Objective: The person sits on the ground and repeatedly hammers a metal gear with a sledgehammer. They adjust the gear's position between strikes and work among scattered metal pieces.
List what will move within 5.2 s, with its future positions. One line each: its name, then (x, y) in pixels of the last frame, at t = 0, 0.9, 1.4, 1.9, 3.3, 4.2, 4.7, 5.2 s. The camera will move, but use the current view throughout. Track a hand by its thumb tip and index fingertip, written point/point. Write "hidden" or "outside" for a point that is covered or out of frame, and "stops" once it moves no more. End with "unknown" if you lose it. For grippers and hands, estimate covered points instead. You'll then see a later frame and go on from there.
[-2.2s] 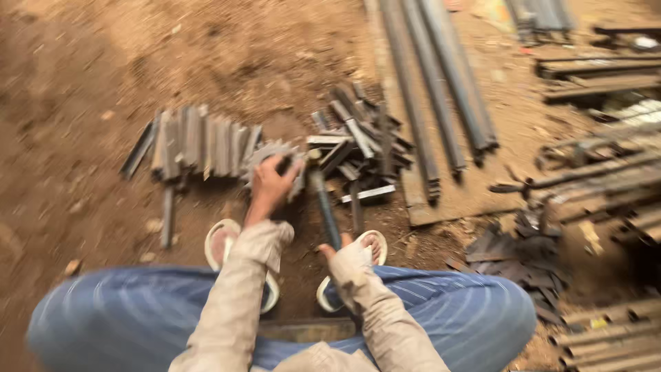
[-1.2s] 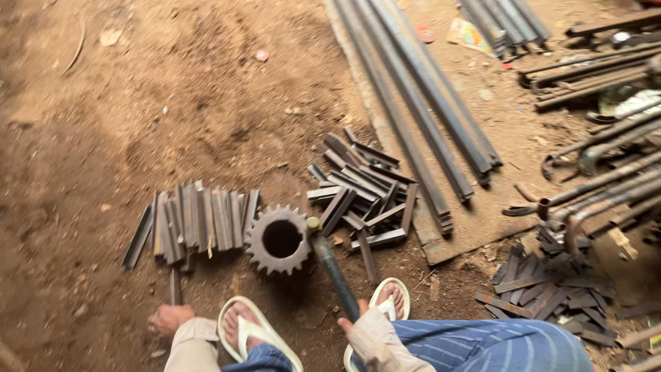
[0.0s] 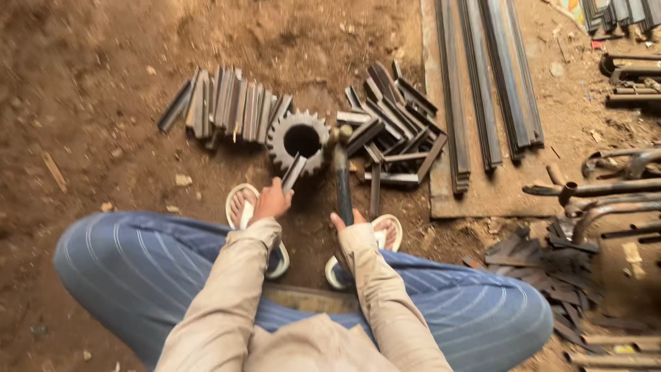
hammer with dark handle: (342, 178) (360, 138) (325, 170) (345, 175) (363, 161) (361, 145) (341, 181) (340, 185)
short angle iron piece: (293, 174) (291, 173) (291, 171) (288, 113) (286, 178) (283, 174) (291, 161) (291, 144)
left hand: (291, 191)/(278, 186) (300, 184)/(285, 190) (297, 184)/(284, 193) (288, 130)/(294, 142) (288, 187)/(277, 194) (291, 183)/(279, 190) (297, 179)/(287, 173) (294, 143)/(302, 143)
right hand: (332, 216)/(347, 214) (347, 207)/(354, 202) (330, 220)/(338, 217) (340, 220)/(355, 216) (339, 220)/(345, 214) (354, 202)/(345, 197) (344, 229)/(358, 217) (343, 230)/(353, 223)

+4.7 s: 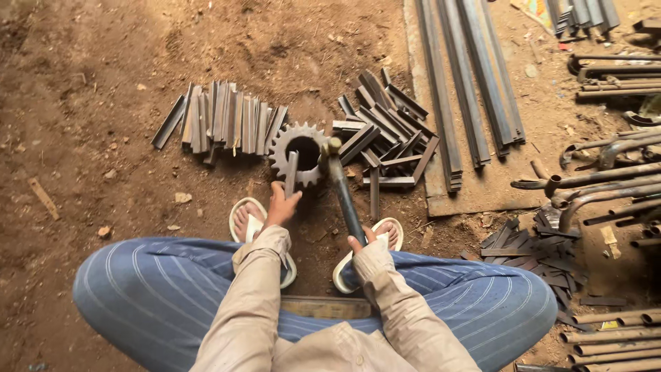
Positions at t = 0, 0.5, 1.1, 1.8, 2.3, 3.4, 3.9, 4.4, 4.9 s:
hammer with dark handle: (343, 191) (341, 195) (343, 196) (477, 211) (352, 175) (341, 192) stops
short angle iron piece: (291, 175) (295, 157) (298, 142) (307, 154) (285, 141) (286, 149) (295, 138) (295, 140) (292, 146)
left hand: (296, 192)/(285, 187) (294, 157)/(301, 156) (305, 158)/(308, 153) (299, 179)/(295, 171) (287, 171)/(283, 163) (293, 165)/(287, 161) (297, 138)/(302, 139) (296, 145)/(300, 143) (303, 174)/(288, 171)
right hand: (349, 238)/(362, 226) (348, 239)/(357, 232) (348, 242)/(358, 235) (377, 240)/(381, 221) (346, 230)/(362, 225) (339, 237)/(356, 230) (342, 237)/(357, 235) (343, 240)/(357, 235) (343, 238)/(358, 230)

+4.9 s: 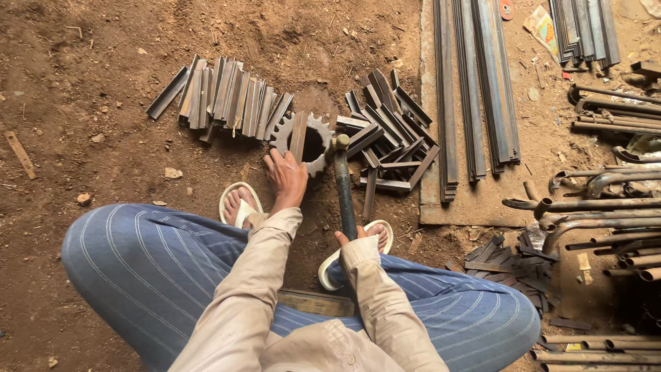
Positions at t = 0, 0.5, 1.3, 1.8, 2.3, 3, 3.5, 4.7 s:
hammer with dark handle: (344, 188) (399, 203) (344, 185) (351, 163) (338, 188) (318, 175) (316, 202) (328, 186)
short angle iron piece: (299, 136) (302, 135) (378, 214) (375, 209) (367, 229) (388, 159) stops
left hand: (304, 166)/(289, 160) (305, 164)/(292, 163) (295, 142)/(291, 150) (348, 217)/(340, 215) (364, 203)/(357, 196) (303, 194)/(299, 194) (244, 137)/(225, 125) (217, 100)/(203, 104)
right hand: (337, 235)/(352, 229) (339, 229)/(347, 222) (339, 237)/(352, 230) (342, 225)/(353, 217) (323, 228)/(334, 217) (306, 215)/(317, 203) (311, 237)/(324, 219) (319, 216)/(333, 219)

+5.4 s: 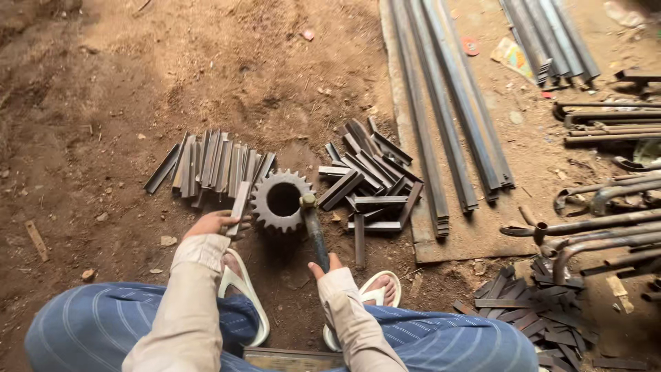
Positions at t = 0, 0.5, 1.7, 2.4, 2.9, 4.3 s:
hammer with dark handle: (315, 234) (320, 236) (348, 208) (384, 190) (306, 222) (321, 227)
short angle iron piece: (239, 207) (275, 226) (292, 228) stops
left hand: (241, 214)/(245, 213) (278, 238)/(265, 231) (293, 240)/(282, 245) (294, 243)/(279, 244) (296, 241)/(285, 247) (298, 238)/(287, 240)
right hand: (310, 264)/(325, 259) (317, 266)/(328, 263) (320, 249)/(333, 241) (343, 247)/(352, 232) (310, 257)/(320, 254) (321, 262)/(329, 254)

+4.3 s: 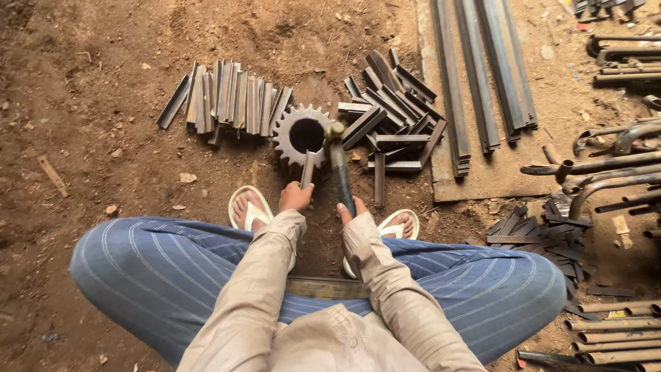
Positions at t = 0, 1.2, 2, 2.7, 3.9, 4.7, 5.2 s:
hammer with dark handle: (341, 170) (365, 159) (329, 162) (312, 164) (321, 161) (348, 175) (344, 171)
short angle iron piece: (307, 172) (296, 166) (292, 165) (292, 162) (292, 161) (309, 136) (306, 122)
left hand: (313, 182)/(301, 184) (299, 181)/(283, 185) (296, 180)/(286, 186) (297, 180)/(287, 185) (297, 180)/(286, 179) (303, 127)/(317, 138) (302, 119)/(313, 129)
right hand: (340, 205)/(347, 198) (346, 196)/(344, 195) (326, 203)/(340, 196) (326, 208)/(338, 199) (333, 206)/(339, 200) (348, 218)/(361, 218) (344, 217)/(356, 216)

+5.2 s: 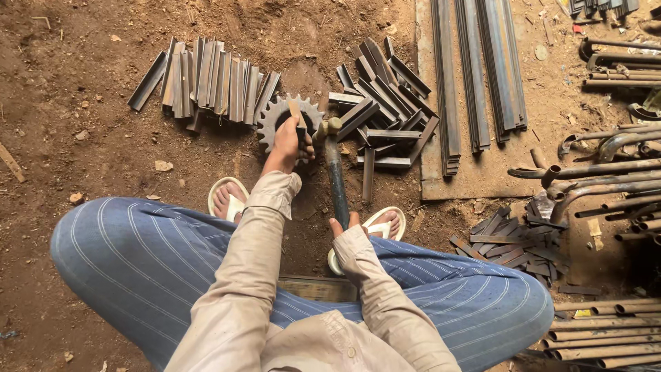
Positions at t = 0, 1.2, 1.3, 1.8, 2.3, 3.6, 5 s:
short angle iron piece: (297, 120) (307, 119) (306, 121) (299, 85) (293, 118) (305, 114) (288, 121)
left hand: (294, 116)/(304, 127) (301, 143)/(291, 131) (300, 137)/(294, 131) (267, 87)/(288, 87) (296, 129)/(299, 130) (297, 120)/(310, 116) (284, 118)/(299, 140)

